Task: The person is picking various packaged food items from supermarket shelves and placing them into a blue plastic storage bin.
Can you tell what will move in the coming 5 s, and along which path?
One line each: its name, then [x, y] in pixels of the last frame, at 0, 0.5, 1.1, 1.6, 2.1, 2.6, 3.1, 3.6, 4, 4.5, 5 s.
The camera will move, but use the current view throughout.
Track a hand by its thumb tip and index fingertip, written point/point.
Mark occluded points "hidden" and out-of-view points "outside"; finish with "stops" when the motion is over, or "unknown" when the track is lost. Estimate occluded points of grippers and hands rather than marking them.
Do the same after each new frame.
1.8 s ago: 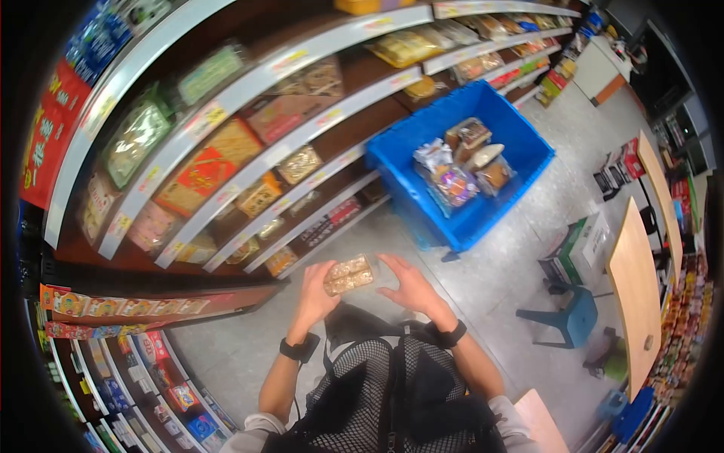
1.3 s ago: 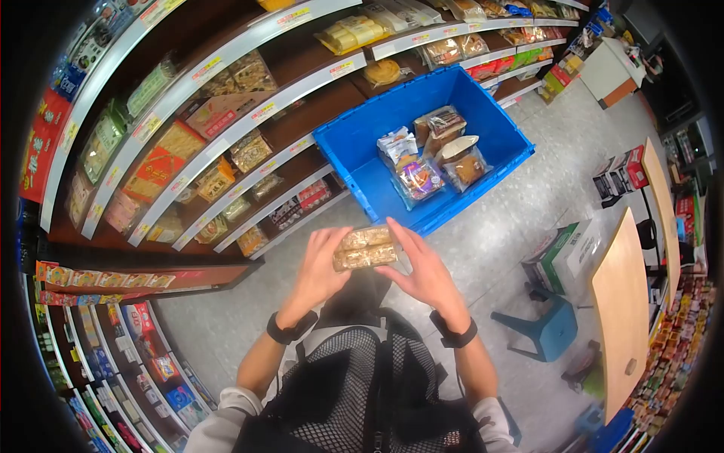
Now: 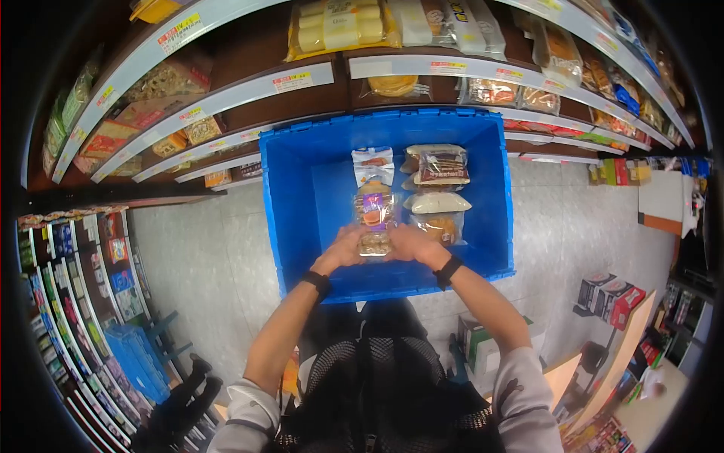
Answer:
left hand: [361, 259]/[366, 225] [368, 257]/[368, 242] [369, 223]/[354, 226] [369, 214]/[357, 206] [369, 228]/[355, 232] [376, 237]/[368, 242] [370, 234]/[362, 230] [370, 232]/[363, 228] [355, 235]/[348, 222] [319, 314]/[302, 276] [212, 328]/[208, 308]
right hand: [389, 258]/[392, 230] [387, 254]/[389, 235] [385, 239]/[407, 234] [382, 214]/[395, 203] [373, 237]/[385, 230] [385, 239]/[401, 241] [393, 239]/[408, 235] [393, 229]/[402, 218] [409, 234]/[411, 220] [381, 282]/[382, 261] [255, 327]/[258, 313]

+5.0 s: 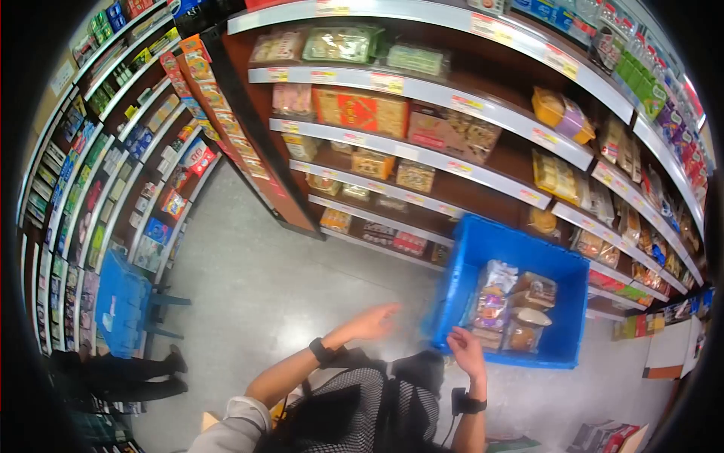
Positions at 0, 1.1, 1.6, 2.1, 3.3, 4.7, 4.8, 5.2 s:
yellow cake pack with white and orange label: [300, 146] [300, 146] [301, 150] [314, 155] [406, 279] [512, 323] [510, 326] [505, 333]
left hand: [390, 329]/[397, 309] [299, 180]/[299, 174] [290, 148]/[284, 140] [290, 152]/[298, 130] [384, 276]/[393, 267] [525, 321]/[523, 314] [518, 328]/[516, 322] [510, 332]/[505, 327]
right hand: [449, 340]/[453, 330] [327, 173]/[334, 159] [292, 136]/[302, 129] [312, 141]/[325, 129] [409, 294]/[438, 289] [538, 327]/[536, 323] [539, 331]/[537, 328] [533, 335]/[532, 334]

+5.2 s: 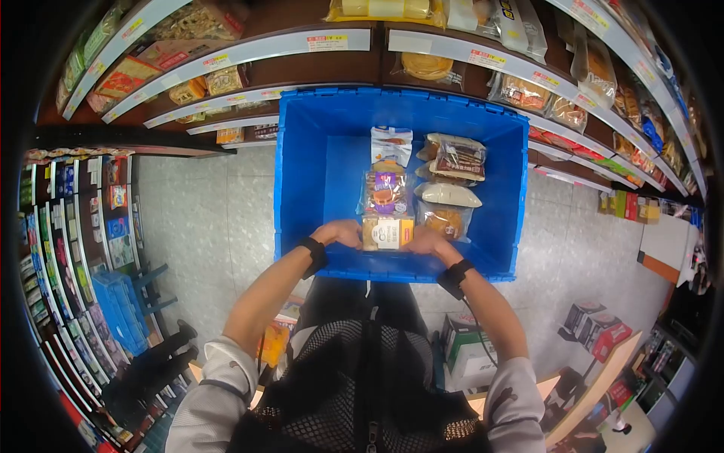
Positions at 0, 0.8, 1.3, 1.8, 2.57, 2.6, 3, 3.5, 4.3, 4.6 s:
yellow cake pack with white and orange label: [388, 233] [389, 209] [386, 210] stops
left hand: [360, 250]/[362, 239] [371, 217]/[371, 200] [372, 217]/[371, 206] [359, 208]/[363, 193] [256, 311]/[261, 296] [247, 314]/[250, 300] [170, 320]/[169, 309] [140, 301]/[137, 290] [71, 172]/[68, 159] unknown
right hand: [402, 251]/[408, 244] [393, 222]/[397, 208] [391, 230]/[398, 212] [417, 196]/[426, 171] [339, 323]/[347, 301] [327, 325]/[335, 304] [196, 336]/[196, 320] [149, 303]/[149, 287] [68, 151]/[66, 136] unknown

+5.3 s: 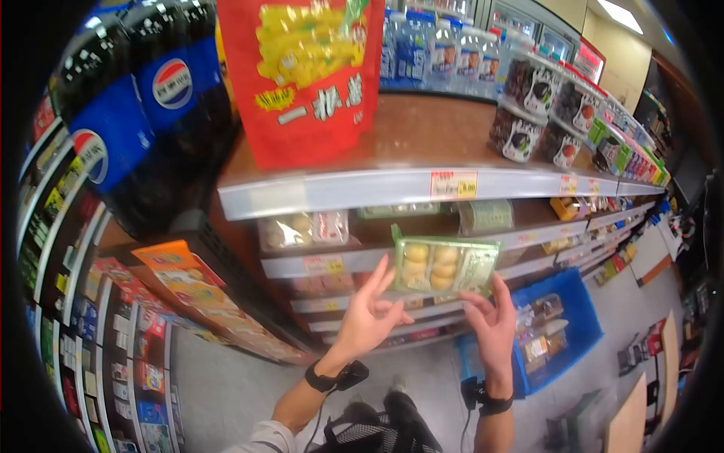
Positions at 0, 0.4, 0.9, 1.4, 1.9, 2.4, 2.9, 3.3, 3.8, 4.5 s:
green pack of round cakes: [446, 266] [456, 373] [522, 389] [555, 371] [570, 340] [550, 323] [535, 320] [531, 322] stops
left hand: [400, 307]/[384, 259] [422, 384]/[421, 359] [510, 401]/[504, 387] [557, 383]/[552, 367] [575, 345]/[568, 334] [564, 322]/[554, 318] [549, 318]/[537, 316] [544, 321]/[532, 318] [558, 335]/[553, 328] [547, 367]/[549, 356]
right hand: [469, 313]/[492, 279] [467, 393]/[475, 377] [545, 404]/[548, 389] [579, 375]/[578, 366] [589, 336]/[587, 331] [571, 316]/[566, 310] [555, 315]/[548, 313] [550, 322]/[546, 318] [569, 316]/[565, 312] [573, 358]/[571, 352]

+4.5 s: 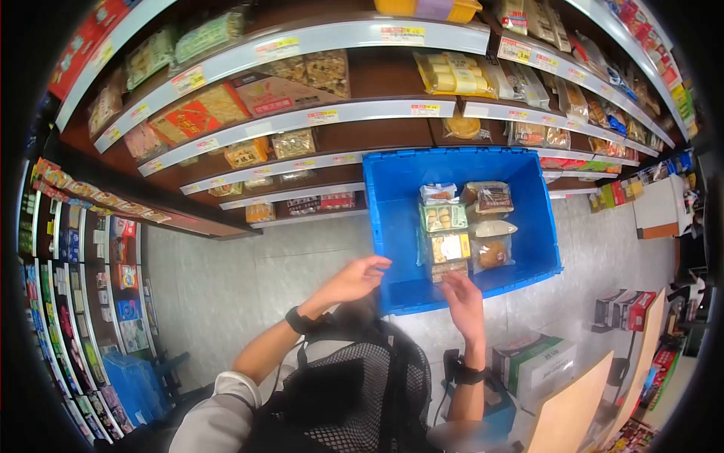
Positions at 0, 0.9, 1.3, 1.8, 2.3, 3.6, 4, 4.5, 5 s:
pink and white pack of round cakes: [106, 105] [106, 105] [106, 105] [106, 105] [110, 118] [248, 283] [343, 355] [415, 337] [492, 278]
left hand: [381, 282]/[395, 266] [214, 317]/[224, 302] [118, 230]/[120, 215] [86, 164]/[79, 146] [83, 144]/[80, 131] [206, 286]/[219, 273] [303, 373]/[318, 360] [392, 364]/[406, 340] [479, 280]/[485, 268]
right hand: [445, 287]/[448, 274] [269, 339]/[274, 328] [151, 249]/[155, 237] [97, 174]/[100, 148] [89, 135]/[98, 107] [237, 315]/[258, 302] [350, 399]/[371, 384] [438, 374]/[456, 356] [515, 298]/[527, 283]

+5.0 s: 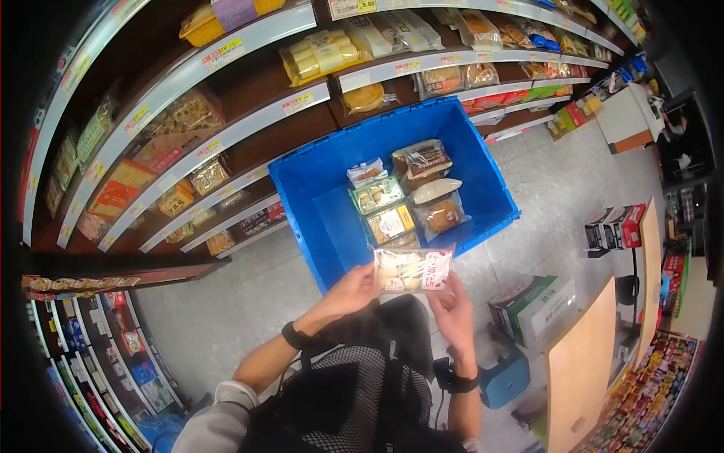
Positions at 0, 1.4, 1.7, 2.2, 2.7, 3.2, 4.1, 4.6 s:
pink and white pack of round cakes: [412, 270] [377, 183] stops
left hand: [381, 285]/[389, 268] [364, 183]/[355, 178] [362, 188]/[353, 185] [366, 221]/[364, 210] [341, 300]/[344, 290] [360, 370]/[359, 355] [357, 418]/[354, 405] [241, 414]/[238, 404]
right hand: [430, 295]/[448, 272] [398, 185]/[397, 167] [398, 188]/[397, 169] [429, 189]/[427, 176] [420, 279]/[418, 267] [421, 349]/[418, 335] [399, 399]/[396, 388] [281, 399]/[277, 387]

